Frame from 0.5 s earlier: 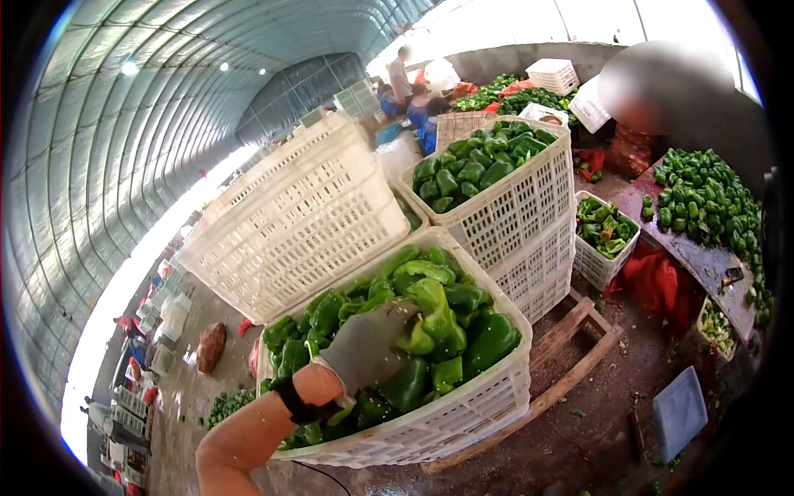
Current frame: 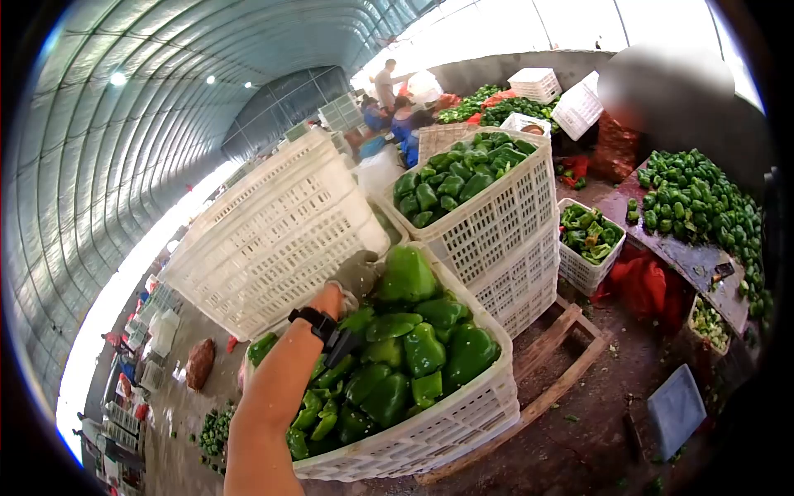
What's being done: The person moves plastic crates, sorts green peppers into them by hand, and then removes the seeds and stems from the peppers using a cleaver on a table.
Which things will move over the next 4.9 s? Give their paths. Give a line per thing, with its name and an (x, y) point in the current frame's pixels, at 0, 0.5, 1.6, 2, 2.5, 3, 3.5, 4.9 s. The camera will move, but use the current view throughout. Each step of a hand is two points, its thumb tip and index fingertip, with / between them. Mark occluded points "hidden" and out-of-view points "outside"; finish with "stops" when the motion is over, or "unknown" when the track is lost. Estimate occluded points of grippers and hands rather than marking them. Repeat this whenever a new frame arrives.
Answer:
broken green pepper with exposed core: hidden hidden (550, 465) (548, 472) (535, 474) (529, 482) (523, 488) (575, 465)

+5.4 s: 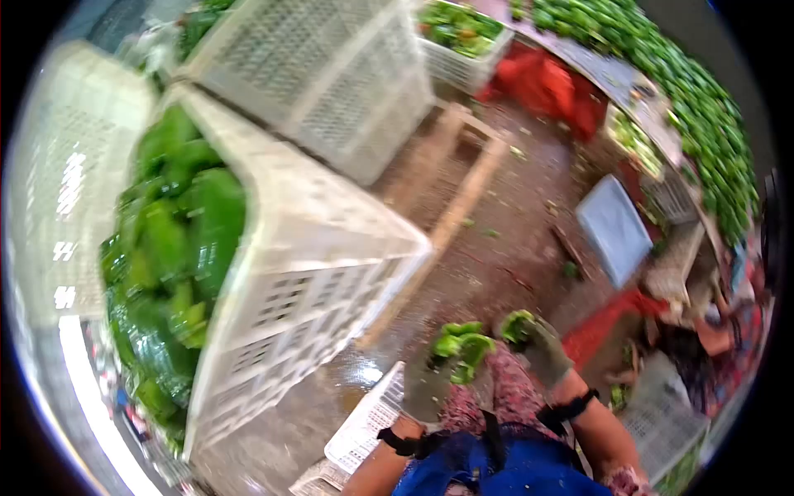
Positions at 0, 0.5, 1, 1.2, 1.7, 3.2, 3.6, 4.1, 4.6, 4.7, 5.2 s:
broken green pepper with exposed core: (516, 327) (504, 343) (489, 368) (491, 369) (403, 398) (491, 363) (505, 340) hidden hidden hidden hidden
left hand: (465, 357)/(462, 333) (133, 469)/(112, 455) (117, 374)/(108, 354) (126, 369)/(118, 345) (355, 461)/(344, 436) (468, 379)/(491, 384) (505, 363)/(510, 360) (435, 401)/(437, 390) (116, 448)/(101, 423) (110, 422)/(79, 383) (111, 364)/(97, 341)
right hand: (527, 321)/(515, 316) (514, 335)/(502, 341) (490, 365)/(486, 368) (494, 363)/(485, 371) (410, 404)/(401, 383) (496, 372)/(492, 344) (508, 345)/(499, 331) (651, 189)/(639, 187) (371, 280)/(358, 209) (175, 322)/(121, 232) (93, 315)/(77, 285)

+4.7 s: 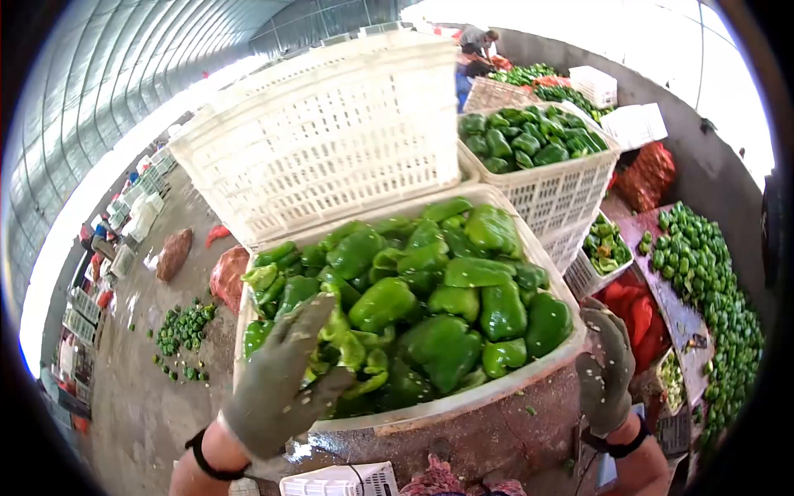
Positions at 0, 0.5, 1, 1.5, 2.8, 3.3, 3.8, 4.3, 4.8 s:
empty white plastic crate: (323, 139) (323, 139) (323, 139) (323, 139) (323, 139) (323, 139) (324, 137) (338, 104) (576, 96)
left hand: (339, 378)/(332, 319) (263, 297)/(247, 259) (283, 300)/(276, 267) (307, 299)/(279, 252) (369, 363)/(389, 284) (330, 226)/(325, 163) (168, 168)/(172, 160) (150, 187)/(152, 187) (388, 127)/(421, 71)
right hand: (576, 358)/(588, 315) (365, 278)/(347, 232) (354, 266)/(328, 241) (362, 255)/(319, 229) (473, 334)/(436, 273) (490, 212)/(479, 173) (425, 47)/(423, 55) (508, 80)/(498, 79) (736, 245)/(732, 226)

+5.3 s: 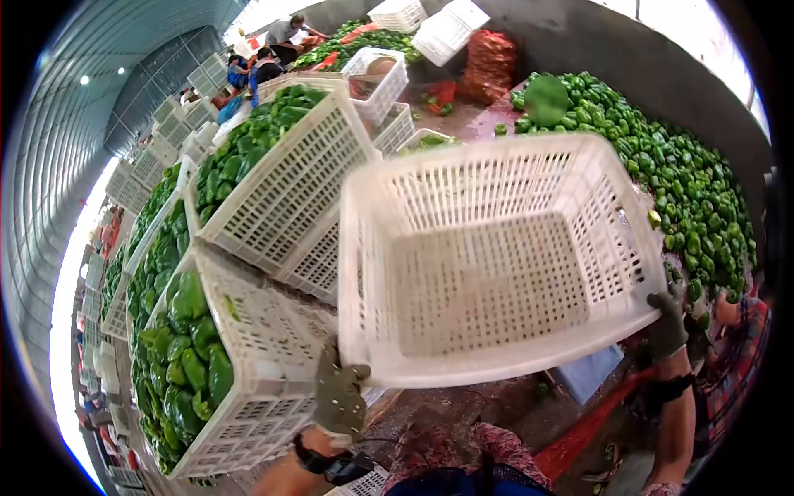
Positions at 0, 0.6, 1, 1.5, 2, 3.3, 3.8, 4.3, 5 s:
empty white plastic crate: (490, 267) (437, 274) (424, 267) (420, 276) (420, 276) (416, 284) (424, 278) (431, 273) (471, 222)
left hand: (359, 372)/(352, 336) (381, 368)/(374, 355) (412, 365)/(399, 355) (434, 355)/(422, 342) (441, 357)/(429, 338) (420, 345)/(409, 345) (456, 306)/(444, 311) (457, 304)/(439, 306) (522, 235)/(514, 238)
right hand: (654, 299)/(647, 273) (521, 256)/(517, 236) (475, 263)/(490, 249) (438, 315)/(452, 316) (526, 346)/(529, 347) (558, 400)/(555, 401) (557, 415)/(555, 414) (566, 405)/(565, 405) (579, 300)/(577, 308)

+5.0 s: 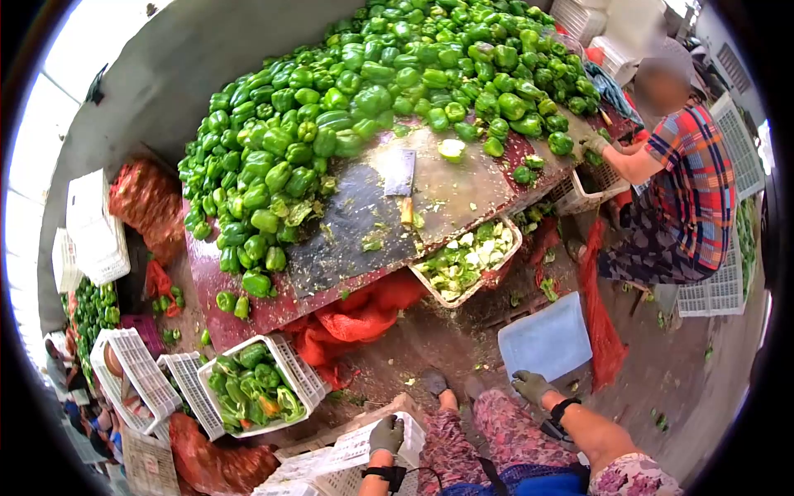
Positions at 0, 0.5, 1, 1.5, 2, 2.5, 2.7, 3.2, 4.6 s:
beige crate of pepper scraps: (466, 260) (466, 260) (465, 264) (466, 271) (471, 282) stops
left hand: (401, 420)/(396, 418) (424, 339)/(417, 339) (414, 284)/(415, 282) (427, 294)/(427, 287) (460, 311)/(446, 289) (434, 286)/(423, 277) (427, 283)/(415, 278) (487, 331)/(489, 325) (336, 231)/(322, 211)
right hand: (514, 382)/(516, 374) (508, 286)/(509, 287) (504, 249)/(504, 257) (508, 270)/(511, 279) (502, 301)/(521, 280) (448, 258)/(447, 242) (442, 251)/(441, 243) (494, 274)/(510, 265) (468, 279)/(469, 270)

